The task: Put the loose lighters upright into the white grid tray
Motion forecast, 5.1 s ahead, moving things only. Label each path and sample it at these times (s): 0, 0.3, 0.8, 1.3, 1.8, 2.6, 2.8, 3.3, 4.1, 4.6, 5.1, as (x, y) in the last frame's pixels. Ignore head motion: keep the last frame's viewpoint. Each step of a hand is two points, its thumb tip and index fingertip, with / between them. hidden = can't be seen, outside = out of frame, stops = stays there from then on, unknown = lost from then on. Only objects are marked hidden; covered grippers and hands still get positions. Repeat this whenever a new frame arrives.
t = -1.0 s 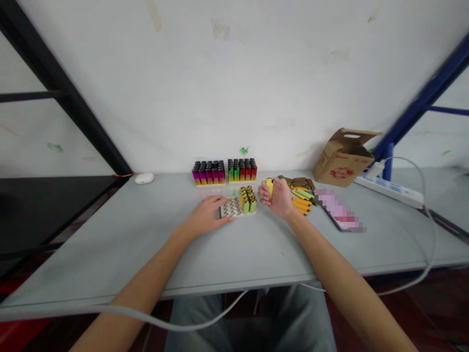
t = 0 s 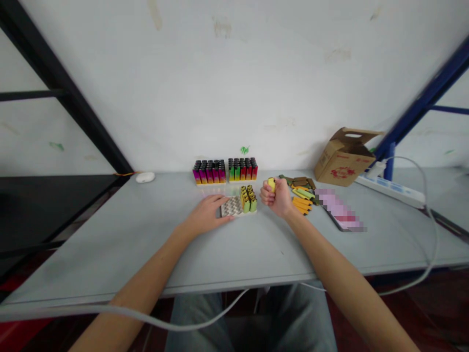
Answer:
yellow lighter: (271, 185) (273, 183) (262, 187) (261, 191) (262, 194) (266, 195) (258, 190) (263, 185) (263, 182) (244, 184) (234, 186)
right hand: (270, 179)/(272, 190) (273, 178)/(274, 190) (262, 190)/(261, 197) (257, 194)/(258, 198) (265, 188)/(265, 201) (267, 188)/(264, 199) (261, 187)/(258, 192) (259, 187)/(259, 185) (258, 182)/(262, 177) (238, 186)/(240, 183) (230, 187)/(230, 184)

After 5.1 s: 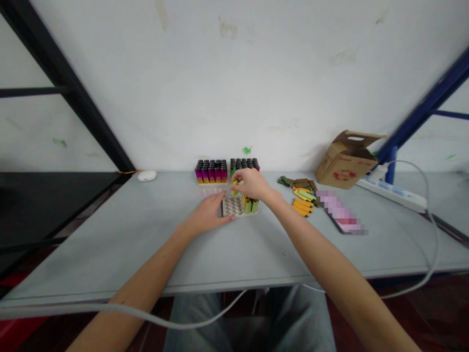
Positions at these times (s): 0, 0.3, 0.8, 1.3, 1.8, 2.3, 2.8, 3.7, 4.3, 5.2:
dark green lighter: (284, 180) (284, 180) (284, 180) (284, 180) (281, 184) (285, 181) (273, 190) (279, 186) (281, 188) (283, 187)
right hand: (232, 187)/(232, 184) (236, 191)/(235, 187) (234, 196)/(236, 192) (280, 187)/(279, 181) (285, 190)/(281, 183) (279, 183)/(285, 170) (266, 191)/(266, 182) (273, 185)/(268, 176) (280, 181)/(280, 192) (282, 182)/(284, 191)

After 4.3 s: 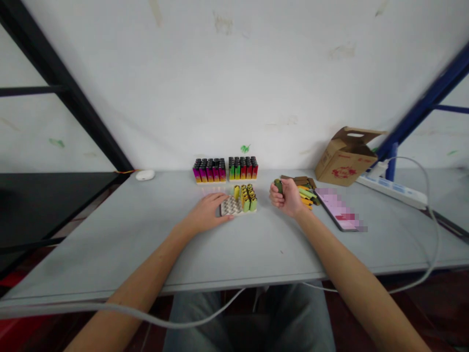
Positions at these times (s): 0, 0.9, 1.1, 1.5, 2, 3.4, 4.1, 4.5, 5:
dark green lighter: (278, 186) (280, 184) (281, 183) (282, 184) (284, 182) (276, 186) (274, 186) (251, 183) (239, 193)
right hand: (279, 179)/(279, 190) (281, 179)/(282, 189) (281, 179)/(282, 187) (282, 179)/(283, 188) (284, 177)/(286, 186) (276, 180)/(277, 190) (275, 178)/(265, 179) (253, 181)/(257, 177) (239, 194)/(236, 190)

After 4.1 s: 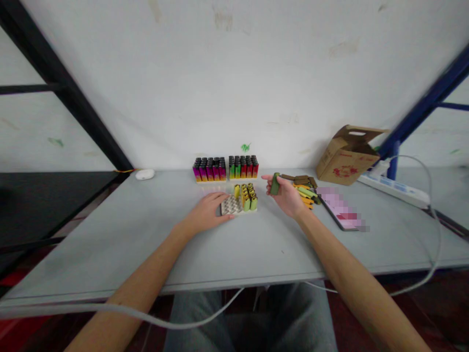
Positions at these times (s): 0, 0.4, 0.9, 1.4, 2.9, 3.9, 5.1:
dark green lighter: (275, 185) (251, 182) (240, 193) stops
dark green lighter: hidden hidden (281, 184) (281, 184) (272, 183) stops
right hand: (276, 177)/(266, 178) (254, 180)/(258, 176) (239, 193)/(237, 189) (242, 194)/(238, 192) (276, 191)/(271, 186) (264, 183)/(260, 178) (271, 174)/(264, 183)

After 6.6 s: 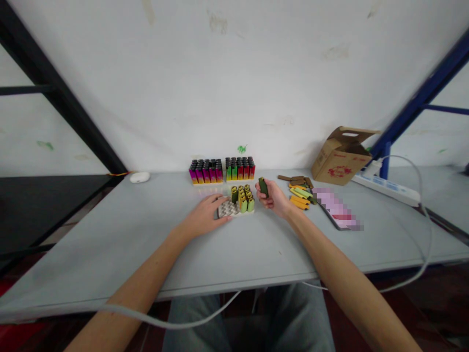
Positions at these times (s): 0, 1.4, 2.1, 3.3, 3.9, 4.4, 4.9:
dark green lighter: (263, 187) (269, 183) (251, 182) (235, 199) stops
right hand: (262, 181)/(259, 189) (267, 178)/(265, 179) (249, 181)/(250, 178) (233, 197)/(231, 195) (243, 188)/(240, 184) (279, 191)/(282, 187) (274, 192)/(276, 187)

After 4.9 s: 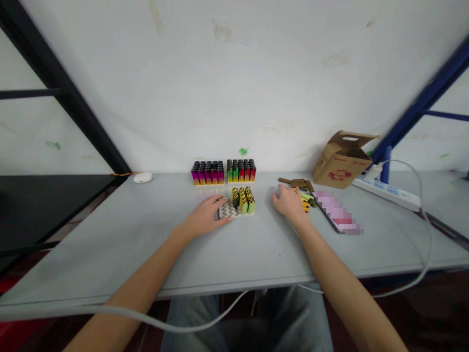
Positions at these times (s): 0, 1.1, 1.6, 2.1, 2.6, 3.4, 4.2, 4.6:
orange lighter: hidden (266, 192) (275, 185) (275, 187) (279, 184) (271, 188) (257, 184) (229, 196)
right hand: (275, 194)/(277, 190) (263, 194)/(265, 193) (270, 182)/(268, 181) (275, 179)/(271, 187) (278, 179)/(277, 185) (273, 179)/(266, 183) (260, 182)/(258, 179) (231, 195)/(230, 194)

